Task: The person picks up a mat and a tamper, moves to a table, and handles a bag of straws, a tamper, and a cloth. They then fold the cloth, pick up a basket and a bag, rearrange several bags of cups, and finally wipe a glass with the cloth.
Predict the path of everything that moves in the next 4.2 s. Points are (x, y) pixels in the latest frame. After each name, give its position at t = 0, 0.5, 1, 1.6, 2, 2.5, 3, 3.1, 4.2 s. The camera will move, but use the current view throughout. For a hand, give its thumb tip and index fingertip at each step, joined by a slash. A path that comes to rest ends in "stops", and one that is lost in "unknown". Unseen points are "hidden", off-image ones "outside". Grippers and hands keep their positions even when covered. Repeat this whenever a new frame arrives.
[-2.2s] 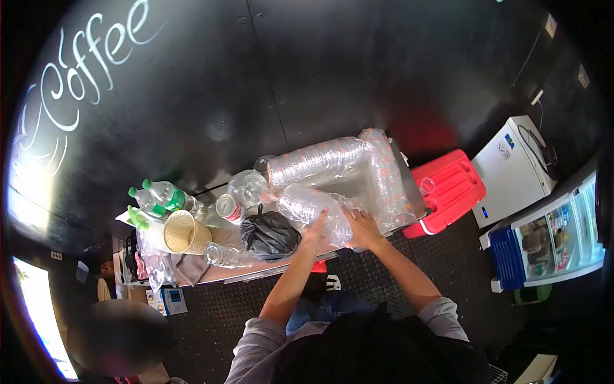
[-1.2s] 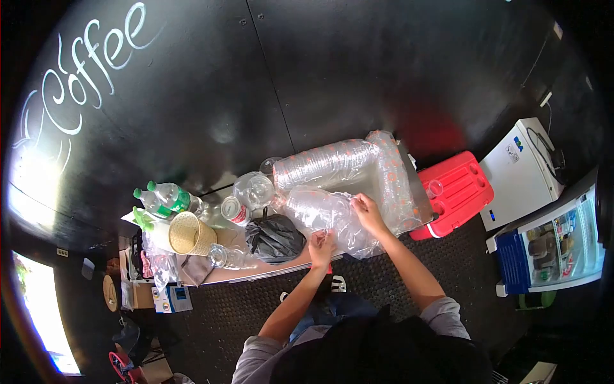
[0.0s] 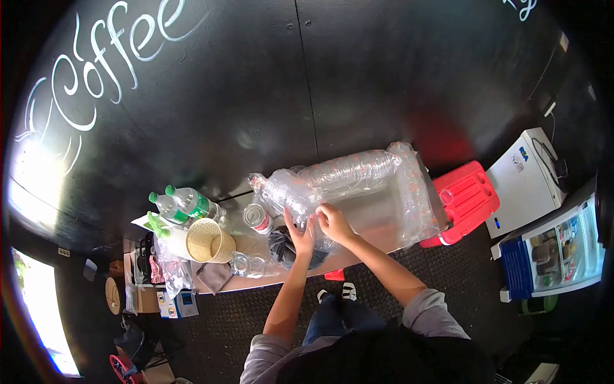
short plastic bag of clear cups: (294, 204) (318, 212) (326, 200) (326, 200) (326, 200) (326, 200) (326, 200) (326, 200) hidden
long orange-printed sleeve of plastic cups: (413, 192) (413, 188) (408, 195) (421, 197) (446, 193) (455, 193) (420, 184) (401, 184) (293, 202)
long clear sleeve of plastic cups: (347, 171) (347, 171) (349, 173) (354, 173) (351, 171) (371, 170) (356, 199) (335, 209) (260, 220)
left hand: (312, 215)/(285, 206) (327, 209)/(297, 200) (371, 158)/(362, 173) (364, 166)/(361, 172) (365, 171)/(359, 183) (373, 175)/(370, 175) (339, 200)/(345, 201) (318, 215)/(325, 216) (270, 221)/(239, 219)
right hand: (320, 212)/(320, 210) (400, 202)/(415, 182) (413, 199)/(423, 186) (438, 202)/(430, 193) (463, 198)/(450, 197) (472, 199)/(460, 196) (446, 194)/(432, 183) (430, 192)/(415, 177) (301, 211)/(302, 179)

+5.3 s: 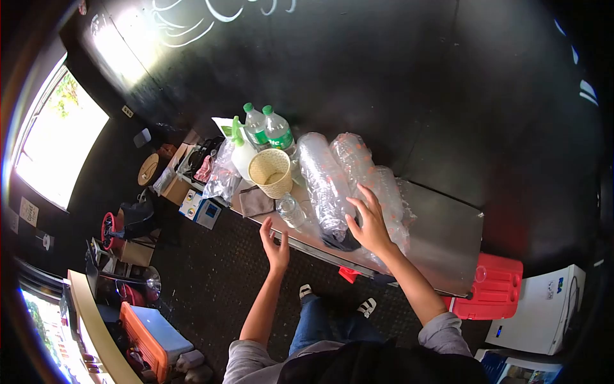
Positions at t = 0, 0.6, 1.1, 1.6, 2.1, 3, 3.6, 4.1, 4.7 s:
brown cloth: (256, 201) (254, 199) (241, 199) (225, 191) (216, 200) (156, 211) (179, 176) (182, 173) (185, 170)
clear drinking glass: (291, 210) (291, 210) (291, 210) (291, 210) (289, 206) (190, 202) (199, 162) (205, 158) (202, 155)
red and white checked cloth: (204, 168) (204, 168) (204, 168) (204, 168) (204, 168) (204, 168) (204, 168) (207, 163) (196, 153)
left hand: (286, 229)/(270, 216) (247, 204)/(243, 208) (237, 191)/(237, 192) (216, 186)/(216, 186) (207, 196)/(208, 195) (153, 212)/(153, 211) (183, 178)/(179, 171) (201, 170)/(200, 164) (187, 157)/(187, 155)
right hand: (349, 214)/(350, 196) (254, 226)/(252, 216) (252, 219)/(249, 205) (257, 196)/(253, 179) (277, 211)/(286, 188) (183, 200)/(190, 189) (191, 161)/(200, 153) (197, 157)/(204, 148) (194, 156)/(197, 145)

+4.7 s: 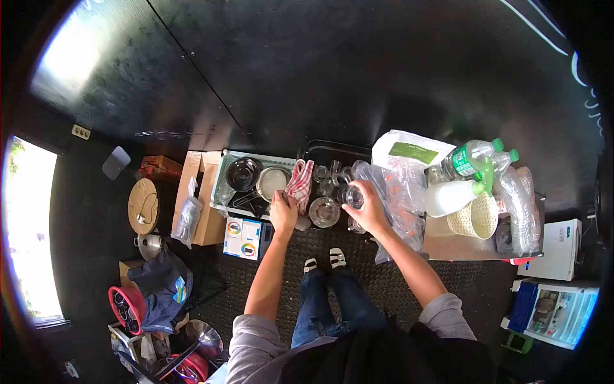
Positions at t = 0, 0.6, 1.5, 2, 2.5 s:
clear drinking glass: (349, 193) (317, 155) (318, 155) (325, 153) (325, 153)
red and white checked cloth: (300, 183) (296, 186) (296, 186) (313, 177) (322, 194)
left hand: (290, 195)/(283, 191) (284, 199)/(279, 196) (285, 198)/(279, 193) (304, 196)/(299, 191) (289, 198)/(296, 198)
right hand: (347, 203)/(352, 182) (322, 161)/(312, 143) (326, 160)/(313, 144) (310, 175)/(320, 167) (338, 196)/(346, 189)

